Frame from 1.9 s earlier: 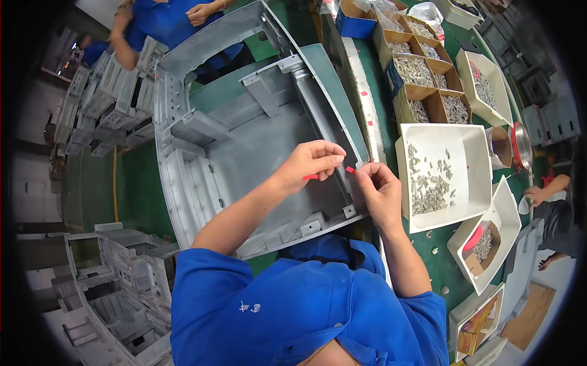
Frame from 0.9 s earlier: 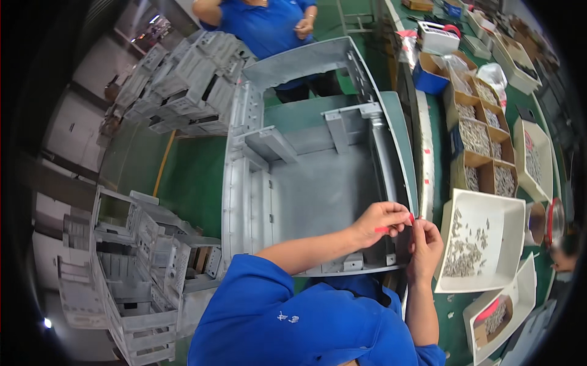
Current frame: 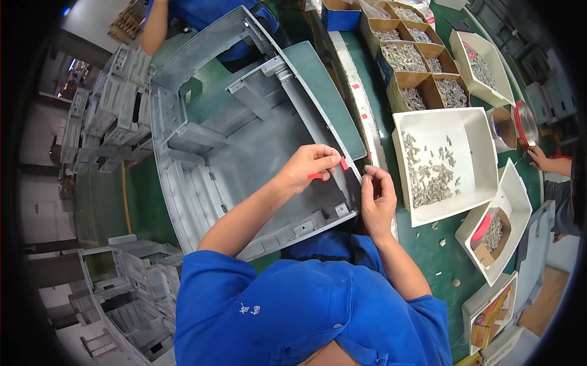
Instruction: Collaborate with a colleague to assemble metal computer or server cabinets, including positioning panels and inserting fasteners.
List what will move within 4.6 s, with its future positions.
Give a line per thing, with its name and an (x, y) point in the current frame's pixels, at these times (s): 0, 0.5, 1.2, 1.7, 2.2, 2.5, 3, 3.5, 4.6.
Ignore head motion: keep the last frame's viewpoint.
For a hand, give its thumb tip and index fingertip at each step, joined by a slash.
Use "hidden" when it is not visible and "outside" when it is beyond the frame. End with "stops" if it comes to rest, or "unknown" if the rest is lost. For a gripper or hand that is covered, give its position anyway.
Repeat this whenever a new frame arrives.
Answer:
long red tape strip: (316, 176) (317, 175) (319, 175) (319, 174) (317, 173) (321, 178) (325, 182) (330, 185) (331, 180)
right hand: (366, 179)/(368, 170) (366, 176)/(366, 168) (358, 171)/(360, 166) (354, 167)/(358, 164) (353, 166)/(358, 164) (354, 166)/(359, 164) (357, 165)/(359, 164) (359, 166)/(359, 163) (353, 165)/(358, 165)

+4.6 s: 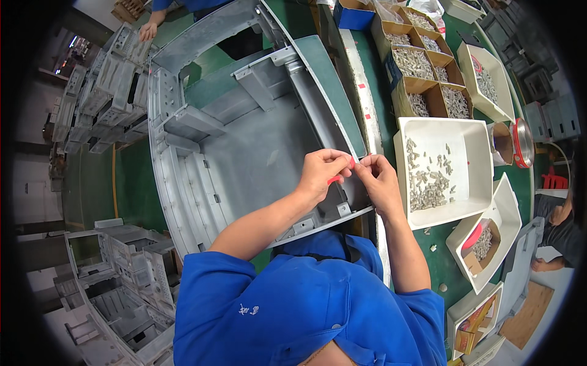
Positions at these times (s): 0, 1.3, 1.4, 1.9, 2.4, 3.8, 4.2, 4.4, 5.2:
grey metal cabinet: (257, 135) (257, 135) (257, 135) (257, 135) (257, 135) (257, 135) (257, 135) (194, 120) (203, 128)
small red tape piece: (352, 164) (356, 158) (355, 159) (349, 161) (348, 161) (304, 178) hidden hidden hidden
long red tape strip: (334, 179) (336, 185) (339, 184) (329, 184) (323, 178) (292, 285) (237, 299) (225, 303) (207, 271)
left hand: (347, 157)/(350, 159) (352, 156)/(352, 164) (355, 158)/(355, 163) (353, 169)/(350, 164) (343, 160)/(344, 158) (299, 267)/(304, 256) (232, 284)/(237, 279) (218, 291)/(221, 287) (205, 256)/(209, 254)
right hand: (358, 165)/(362, 166) (379, 194)/(378, 193) (379, 196)/(377, 196) (362, 228)/(360, 227) (367, 251)/(365, 250) (354, 252)/(353, 254) (265, 274)/(265, 271) (235, 252)/(236, 236) (390, 184)/(390, 161)

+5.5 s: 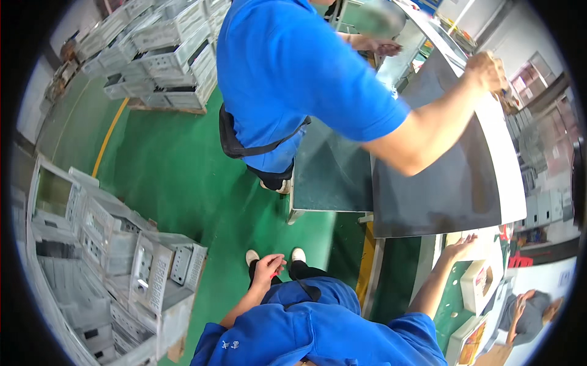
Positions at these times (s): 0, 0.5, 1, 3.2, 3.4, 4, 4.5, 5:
long red tape strip: (274, 274) (230, 259) (186, 218) (320, 25) (331, 25) (362, 46) (390, 70) (387, 69)
left hand: (279, 258)/(282, 256) (236, 245)/(240, 245) (192, 203)/(196, 203) (326, 28)/(326, 32) (337, 29)/(337, 33) (388, 48)/(388, 52) (385, 69)/(385, 72) (382, 65)/(383, 67)
right hand: (474, 241)/(472, 234) (301, 259)/(300, 257) (223, 205)/(224, 202) (319, 18)/(323, 19) (332, 17)/(336, 18) (379, 38)/(383, 40) (401, 56)/(404, 58) (402, 56)/(405, 57)

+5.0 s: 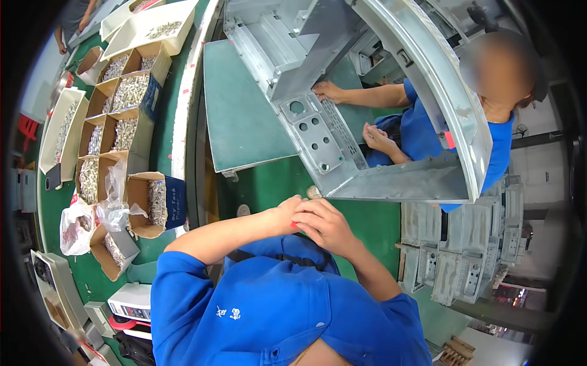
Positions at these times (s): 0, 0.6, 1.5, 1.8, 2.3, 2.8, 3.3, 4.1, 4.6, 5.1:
small red tape piece: hidden hidden hidden hidden hidden (319, 196) (327, 194) (410, 46) (415, 42) (416, 42)
long red tape strip: (295, 225) (301, 230) (298, 214) (300, 215) hidden hidden hidden (415, 67) (416, 61) (420, 62)
left hand: (307, 226)/(305, 223) (313, 229)/(310, 228) (306, 218)/(308, 216) (305, 219)/(303, 215) (305, 203)/(305, 201) (314, 196)/(315, 190) (320, 195)/(322, 193) (405, 46)/(410, 47) (409, 44)/(413, 43) (411, 45)/(415, 45)
right hand: (302, 225)/(298, 219) (303, 231)/(303, 225) (302, 218)/(301, 211) (301, 217)/(298, 212) (314, 208)/(315, 206) (325, 195)/(327, 193) (331, 194)/(333, 193) (469, 184)/(480, 179) (466, 178)/(475, 175) (461, 175)/(470, 172)

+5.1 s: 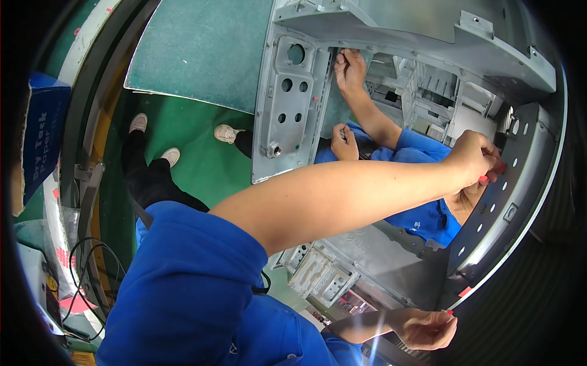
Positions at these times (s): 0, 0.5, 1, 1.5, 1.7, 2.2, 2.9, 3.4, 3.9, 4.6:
long red tape strip: (483, 178) (485, 184) (495, 180) (495, 181) (495, 180) (486, 188) (486, 193) (488, 192) (489, 191) (479, 204)
right hand: (449, 316)/(456, 320) (451, 313)/(457, 319) (452, 312)/(458, 318) (452, 312)/(458, 317) (452, 311)/(459, 316) (451, 308)/(457, 313) (468, 308)/(467, 313) (454, 310)/(458, 313) (453, 308)/(458, 313) (453, 304)/(460, 310)

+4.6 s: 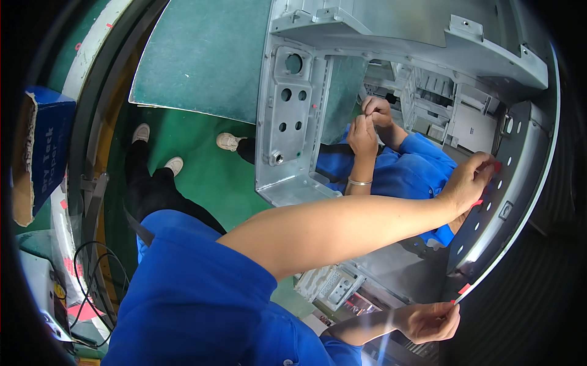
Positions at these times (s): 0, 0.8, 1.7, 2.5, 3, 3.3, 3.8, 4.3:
small red tape piece: (452, 303) (453, 306) (451, 301) (454, 305) (471, 212) (477, 203) (479, 207) (480, 208)
long red tape strip: (477, 202) hidden hidden (411, 305) (448, 226) (457, 214) (459, 218) (465, 222)
left hand: (492, 167)/(494, 162) (448, 300)/(457, 292) (447, 297)/(446, 295) (450, 303)/(450, 299) (467, 211)/(465, 211) (470, 198)/(471, 199) (472, 202)/(474, 205) (472, 200)/(473, 207)

